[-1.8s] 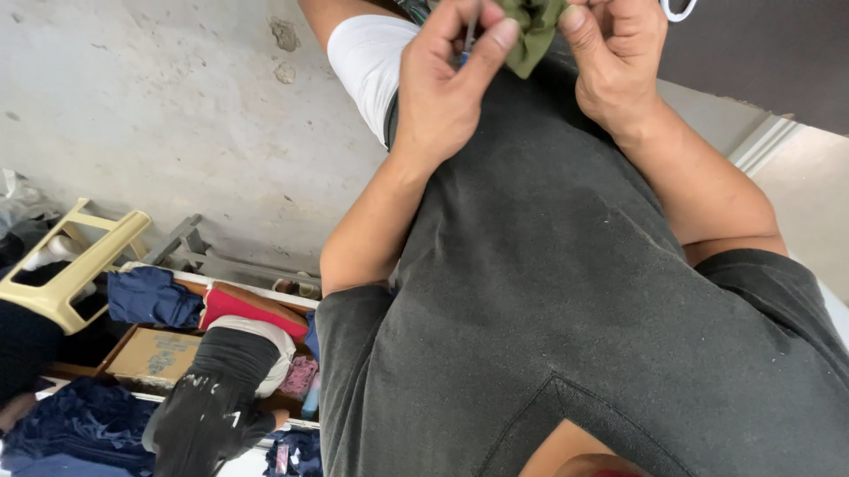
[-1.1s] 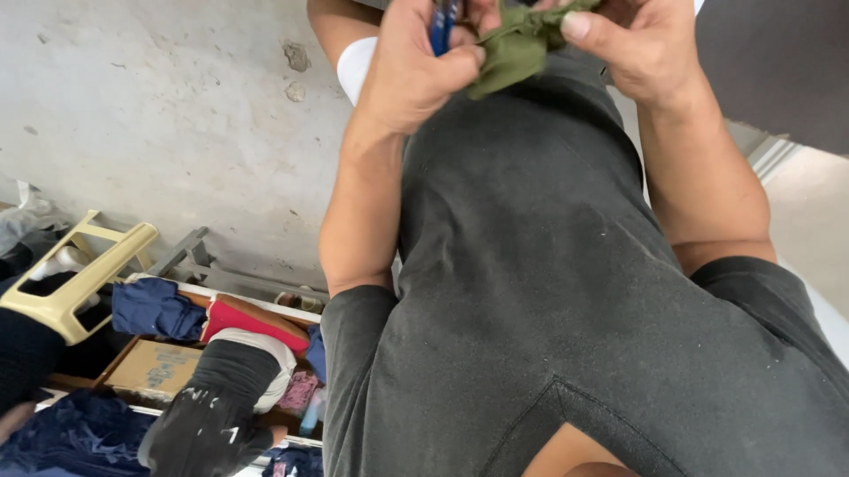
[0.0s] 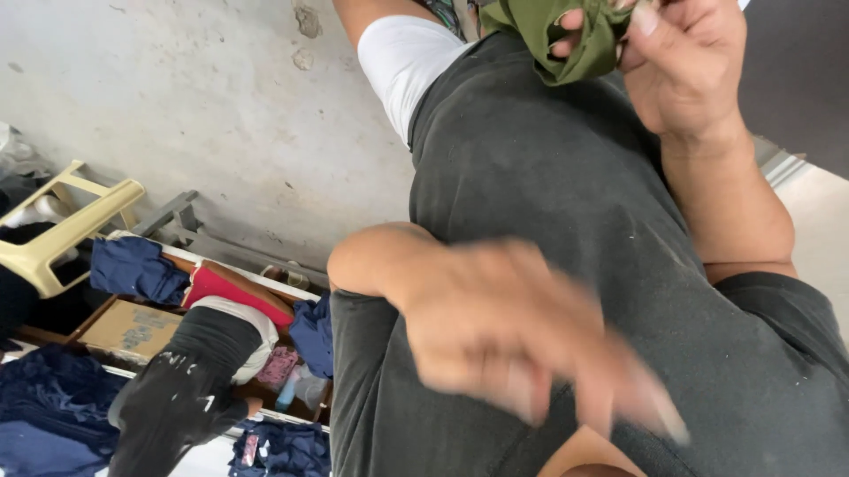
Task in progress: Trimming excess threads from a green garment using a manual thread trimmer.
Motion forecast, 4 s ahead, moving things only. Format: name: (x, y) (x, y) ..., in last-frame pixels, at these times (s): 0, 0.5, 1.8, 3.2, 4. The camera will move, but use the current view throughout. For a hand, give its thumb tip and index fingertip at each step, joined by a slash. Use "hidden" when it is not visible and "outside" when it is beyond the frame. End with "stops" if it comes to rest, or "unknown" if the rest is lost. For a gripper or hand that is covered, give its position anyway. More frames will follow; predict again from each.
olive green garment: (557, 33) (574, 29) (561, 32) (565, 50) (559, 41)
blue-handled thread snips: (542, 166) (529, 62) (524, 66) (521, 69) (536, 75)
left hand: (543, 281)/(581, 287) (573, 54)/(555, 45) (559, 53)/(560, 61) (543, 62)/(547, 34) (556, 73)/(557, 37)
right hand: (635, 12)/outside (617, 28)/(609, 14) (589, 44)/(587, 45) (596, 36)/(601, 37) (586, 40)/(591, 51)

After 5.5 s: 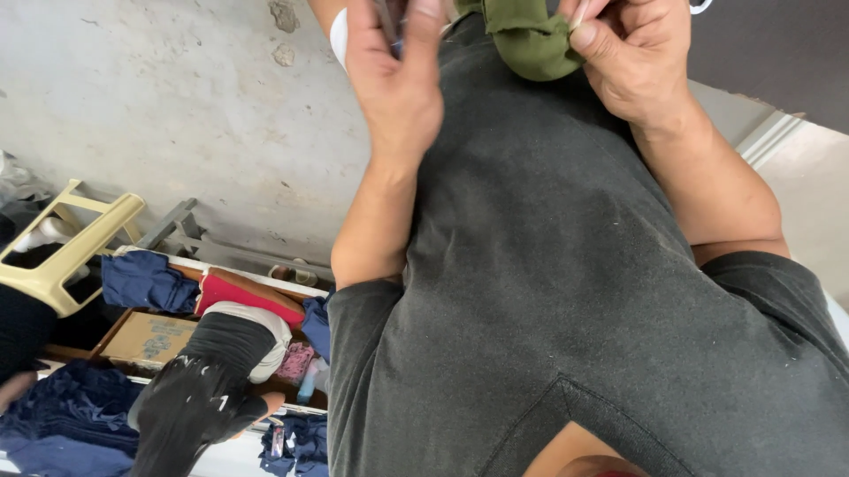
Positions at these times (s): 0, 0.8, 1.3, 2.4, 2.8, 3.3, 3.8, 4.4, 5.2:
olive green garment: (531, 36) (532, 29) (514, 10) (517, 15) (522, 17) (522, 18) (528, 22) (523, 24) (515, 24)
blue-handled thread snips: (390, 27) (462, 42) (523, 88) (537, 67) (527, 73) (538, 65) (515, 85) (529, 60) (501, 83)
left hand: outside (515, 36)/(506, 3) (543, 86)/(534, 16) (542, 83)/(543, 22) (538, 90)/(544, 33) (543, 82)/(547, 32) (519, 60)/(543, 74) (521, 68)/(540, 29) (502, 54)/(536, 44)
right hand: (574, 22)/(581, 26) (553, 27)/(554, 26) (566, 10)/(564, 15) (564, 31)/(561, 40) (571, 34)/(565, 45) (567, 33)/(565, 49) (568, 33)/(563, 50) (561, 34)/(557, 51) (553, 35)/(549, 53)

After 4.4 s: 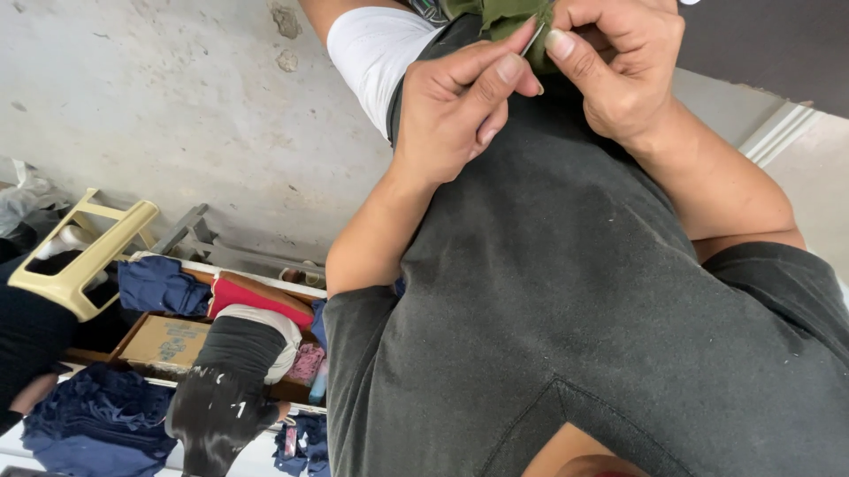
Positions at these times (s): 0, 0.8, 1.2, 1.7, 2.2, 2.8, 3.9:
blue-handled thread snips: (520, 56) (494, 79) (521, 54) (510, 77) (515, 78) (530, 75) (527, 72)
left hand: (513, 64)/(531, 24) (493, 50)/(528, 39) (518, 72)/(522, 29) (541, 90)/(528, 39) (539, 89)/(533, 42) (532, 95)/(537, 49) (514, 90)/(529, 50)
right hand: (553, 28)/(551, 45) (545, 30)/(543, 47) (550, 33)/(545, 15) (559, 32)/(553, 23) (561, 33)/(558, 45) stops

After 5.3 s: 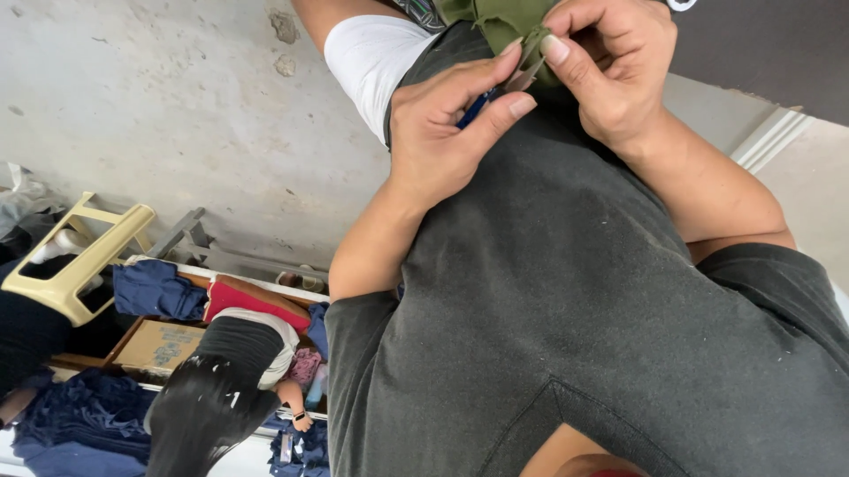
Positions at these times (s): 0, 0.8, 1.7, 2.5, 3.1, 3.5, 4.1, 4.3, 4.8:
blue-handled thread snips: (500, 90) (516, 66) (500, 74) (487, 85) (515, 60) (490, 85) (486, 83) (480, 81) (504, 59)
left hand: (527, 99)/(514, 53) (514, 89)/(515, 49) (500, 73)/(516, 44) (489, 64)/(517, 46) (515, 76)/(498, 32) (491, 64)/(502, 39) (484, 55)/(499, 40) (479, 47)/(497, 36) (499, 68)/(476, 61)
right hand: (552, 33)/(549, 40) (542, 38)/(539, 46) (541, 37)/(541, 53) (542, 36)/(541, 53) (545, 30)/(539, 47) (539, 37)/(537, 52) (538, 35)/(532, 46) stops

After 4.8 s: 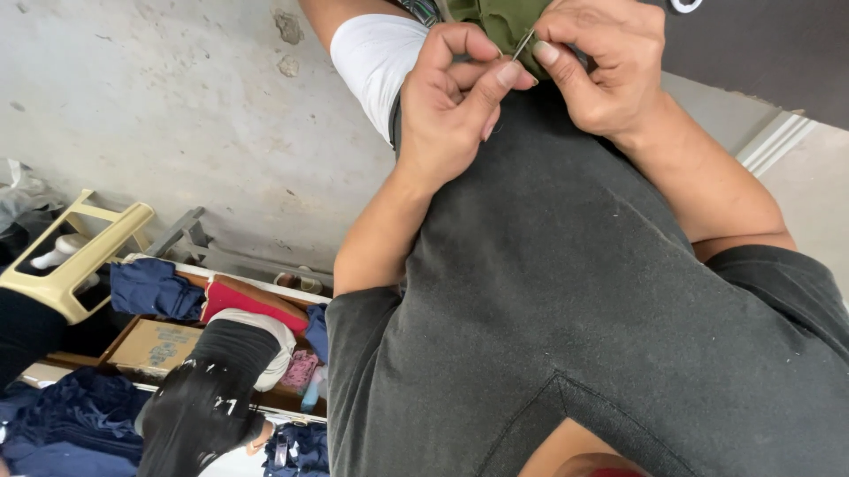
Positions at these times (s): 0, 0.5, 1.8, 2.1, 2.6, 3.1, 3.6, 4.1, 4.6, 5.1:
olive green garment: (509, 24) (507, 25) (527, 31) (526, 27) (515, 24) (522, 28) (510, 29) (505, 34) (506, 36) (503, 46)
blue-handled thread snips: (513, 58) (514, 59) (455, 30) (477, 59) (491, 58) (458, 80) (473, 60) (484, 77) stops
left hand: (508, 67)/(485, 60) (512, 71)/(488, 62) (497, 16)/(479, 21) (501, 56)/(497, 17) (518, 61)/(511, 24) (496, 84)/(475, 45) (507, 50)/(505, 55) (499, 60)/(501, 53) (495, 68)/(501, 60) (503, 73)/(497, 75)
right hand: (543, 32)/(539, 47) (539, 34)/(533, 50) (550, 29)/(547, 36) (560, 22)/(552, 25) (543, 32)/(538, 32) (566, 24)/(552, 14) (553, 39)/(549, 22) (545, 41)/(542, 39) (535, 38)/(539, 54) (530, 56)/(537, 70)

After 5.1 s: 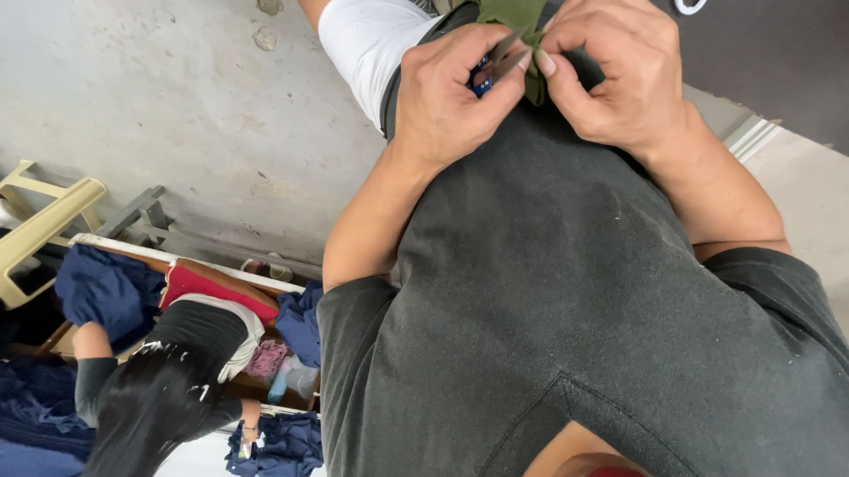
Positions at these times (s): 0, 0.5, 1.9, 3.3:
blue-handled thread snips: (495, 66) (486, 57) (509, 88) (515, 80)
left hand: (519, 58)/(513, 60) (515, 49)/(498, 78) (527, 88)/(517, 38) (529, 88)/(529, 50)

